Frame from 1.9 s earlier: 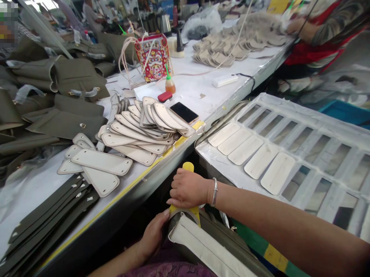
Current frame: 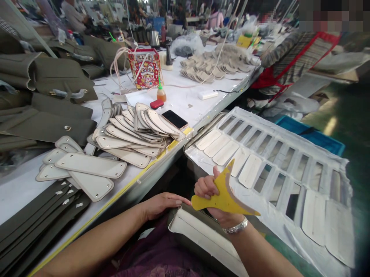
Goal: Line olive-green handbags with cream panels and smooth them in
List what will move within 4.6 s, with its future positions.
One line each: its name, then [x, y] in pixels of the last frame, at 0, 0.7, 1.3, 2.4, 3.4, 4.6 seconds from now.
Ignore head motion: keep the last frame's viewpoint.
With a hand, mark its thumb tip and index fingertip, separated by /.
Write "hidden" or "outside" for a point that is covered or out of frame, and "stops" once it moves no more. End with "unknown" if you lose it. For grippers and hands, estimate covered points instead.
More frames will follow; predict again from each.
yellow plastic scraper tool: [224, 199] [204, 186] [201, 210] [204, 210] [192, 200] [193, 205]
olive-green handbag with cream lining: [205, 240] [213, 241] [212, 244] hidden [214, 241] [211, 237]
left hand: [183, 203]/[190, 204] [176, 194]/[189, 204] [181, 209]/[188, 203] [182, 209]/[182, 211] [163, 189]/[186, 202] [178, 201]/[183, 212]
right hand: [219, 167]/[218, 194] [198, 166]/[206, 189] [193, 190]/[196, 190] [208, 198]/[211, 210] [174, 188]/[185, 189] [173, 193]/[184, 194]

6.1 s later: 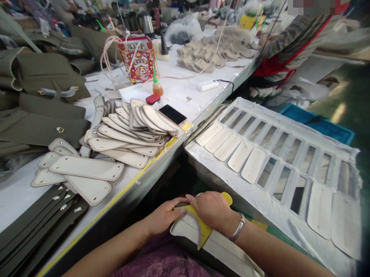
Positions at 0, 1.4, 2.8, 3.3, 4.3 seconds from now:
yellow plastic scraper tool: [203, 222] [192, 211] [211, 244] [195, 221] [197, 215]
olive-green handbag with cream lining: [217, 246] [186, 242] [201, 259] [195, 255] [189, 248]
left hand: [186, 210]/[192, 204] [179, 211]/[185, 211] [172, 221]/[183, 205] [176, 217]/[185, 205] [174, 214]/[184, 206]
right hand: [190, 201]/[192, 201] [199, 176]/[187, 204] [228, 205]/[208, 236] [206, 189]/[195, 214] [207, 183]/[193, 209]

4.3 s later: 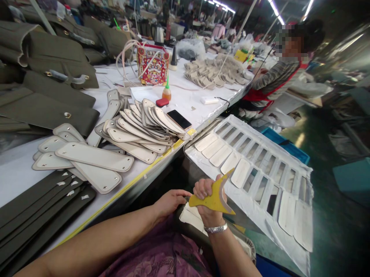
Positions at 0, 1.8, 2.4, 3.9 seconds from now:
yellow plastic scraper tool: [215, 200] [191, 178] [211, 184] [178, 247]
olive-green handbag with cream lining: [202, 229] [202, 229] [202, 229] [220, 245]
left hand: [187, 204]/[194, 198] [197, 179]/[210, 171] [213, 192]/[221, 192] [174, 198]/[190, 198]

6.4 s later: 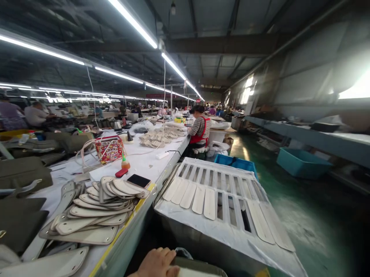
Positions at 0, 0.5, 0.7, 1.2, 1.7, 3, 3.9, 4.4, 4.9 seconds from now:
yellow plastic scraper tool: hidden hidden hidden outside outside outside [169, 242] [148, 228] [169, 236]
olive-green handbag with cream lining: [197, 271] [198, 264] outside outside outside outside outside outside outside
left hand: [176, 269]/[175, 258] [175, 256]/[171, 261] [177, 260]/[172, 263] [147, 246]/[156, 241] outside/[148, 260] [151, 268]/[157, 262] [142, 266]/[152, 257] [141, 266]/[151, 257] [148, 261]/[153, 255]

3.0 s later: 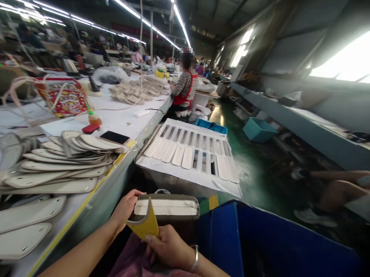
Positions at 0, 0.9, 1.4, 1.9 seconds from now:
yellow plastic scraper tool: [148, 228] [157, 180] [134, 172] [157, 176]
olive-green handbag with cream lining: [168, 209] [160, 213] [158, 207] [169, 205]
left hand: [140, 199]/[145, 195] [132, 198]/[141, 192] [131, 198]/[139, 192] [137, 195]/[142, 191]
right hand: [147, 236]/[149, 251] [148, 179]/[148, 179] [127, 171]/[128, 178] [150, 173]/[147, 178]

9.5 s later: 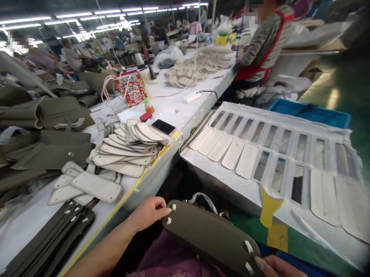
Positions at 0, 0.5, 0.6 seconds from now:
olive-green handbag with cream lining: [207, 216] [196, 210] [196, 212]
olive-green base panel with white tabs: [212, 238] [204, 230] [204, 232]

